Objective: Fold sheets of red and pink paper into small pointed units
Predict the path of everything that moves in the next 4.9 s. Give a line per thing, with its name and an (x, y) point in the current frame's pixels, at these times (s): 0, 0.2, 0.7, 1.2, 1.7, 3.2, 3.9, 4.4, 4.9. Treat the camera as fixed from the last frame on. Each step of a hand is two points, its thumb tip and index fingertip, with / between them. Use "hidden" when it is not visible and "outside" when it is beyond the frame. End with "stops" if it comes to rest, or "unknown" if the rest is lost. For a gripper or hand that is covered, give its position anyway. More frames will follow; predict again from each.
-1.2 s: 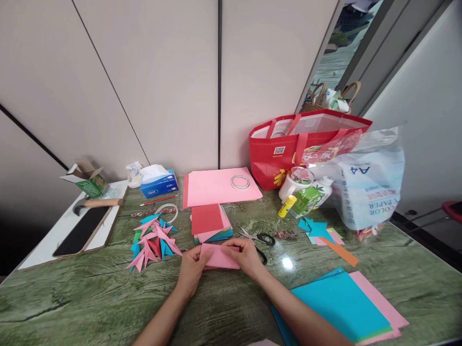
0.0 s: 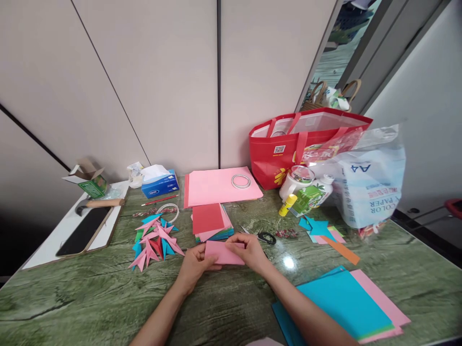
pink origami paper: (224, 254) (224, 256) (221, 249) (221, 248) (219, 245) hidden (221, 238) (218, 244) (211, 241)
right hand: (226, 245)/(225, 248) (226, 247)/(225, 251) (224, 257)/(224, 231) (225, 261)/(223, 248) (232, 252)/(227, 247) (241, 247)/(243, 230) (228, 240)/(231, 234) (222, 252)/(227, 232) (235, 233)/(236, 225)

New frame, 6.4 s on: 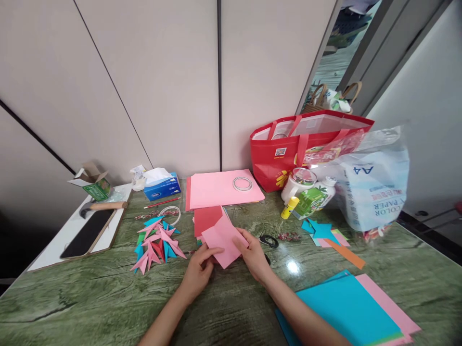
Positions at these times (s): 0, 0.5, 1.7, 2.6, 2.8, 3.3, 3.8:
left hand: (216, 259)/(224, 251) (223, 266)/(227, 260) (216, 253)/(216, 244) (216, 253)/(216, 246) (216, 253)/(216, 246) (218, 255)/(218, 249) (217, 254)/(216, 250)
right hand: (234, 237)/(230, 231) (233, 241)/(226, 238) (224, 256)/(225, 245) (223, 255)/(221, 253) stops

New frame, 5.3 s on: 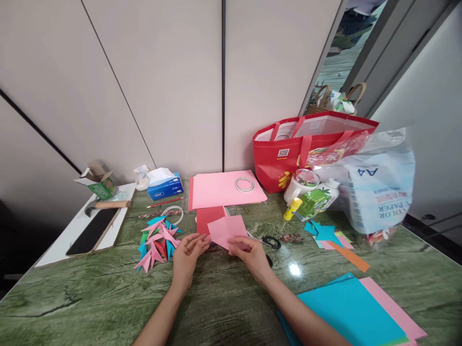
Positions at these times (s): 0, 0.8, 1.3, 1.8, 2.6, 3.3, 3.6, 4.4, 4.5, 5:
pink origami paper: (227, 233) (223, 235) (223, 236) (224, 237) (225, 240) (223, 239) (224, 240) (229, 248) (228, 249) (222, 249)
left hand: (205, 242)/(202, 237) (215, 250)/(213, 242) (223, 258)/(221, 245) (225, 259)/(223, 246) unknown
right hand: (229, 249)/(227, 243) (224, 255)/(225, 252) (226, 252)/(233, 245) (227, 251)/(233, 233) (227, 250)/(228, 243) (226, 253)/(227, 240) (225, 260)/(226, 238) (237, 242)/(238, 240) (234, 246)/(233, 246) (228, 251)/(222, 249)

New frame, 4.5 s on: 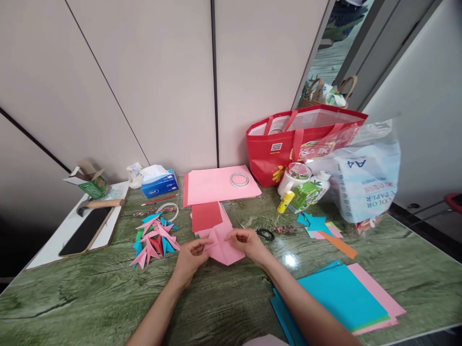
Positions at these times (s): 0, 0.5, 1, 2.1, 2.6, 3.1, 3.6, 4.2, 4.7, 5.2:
pink origami paper: (222, 243) (216, 243) (215, 244) (218, 235) stops
left hand: (212, 251)/(212, 240) (207, 244)/(208, 232) (207, 244)/(208, 233) (212, 248)/(209, 229) (213, 247)/(209, 230) (209, 245)/(209, 230) (214, 249)/(210, 230) (212, 247)/(212, 234) stops
right hand: (228, 240)/(227, 240) (223, 245)/(216, 243) (217, 265)/(217, 255) (220, 244)/(224, 248) (220, 244)/(224, 246) (218, 248)/(217, 246) (219, 247)/(218, 245) (219, 246)/(220, 245) stops

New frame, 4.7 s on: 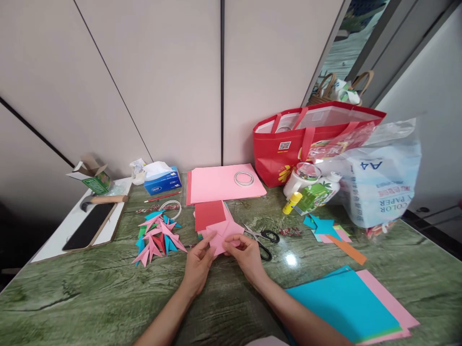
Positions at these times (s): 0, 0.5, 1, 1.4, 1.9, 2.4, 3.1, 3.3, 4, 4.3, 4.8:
pink origami paper: (222, 235) (223, 235) (222, 234) (222, 235) (222, 235) (219, 233) (210, 235) (214, 239) (218, 246) (217, 238) (217, 237)
right hand: (223, 243)/(226, 241) (224, 243)/(226, 241) (224, 243)/(225, 241) (223, 243)/(225, 242) (222, 246)/(225, 241) (231, 240)/(231, 227) (225, 244)/(222, 239) (226, 250)/(219, 237) (226, 264)/(223, 254) (225, 248)/(226, 248) (226, 244)/(228, 245)

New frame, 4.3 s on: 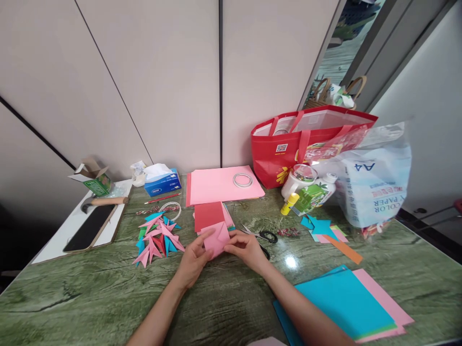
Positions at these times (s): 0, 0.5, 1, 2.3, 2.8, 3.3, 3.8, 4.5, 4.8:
left hand: (216, 251)/(215, 228) (214, 249)/(213, 227) (218, 250)/(213, 228) (216, 245)/(215, 237) (222, 249)/(219, 254) (221, 250)/(217, 253) (220, 252)/(217, 254) (224, 256)/(225, 245) (222, 253)/(221, 242)
right hand: (224, 248)/(225, 249) (225, 245)/(227, 247) (224, 247)/(223, 245) (227, 245)/(230, 235) (226, 249)/(229, 239) (224, 253)/(228, 240) (224, 252)/(227, 243) (226, 250)/(223, 244) (225, 250)/(228, 241)

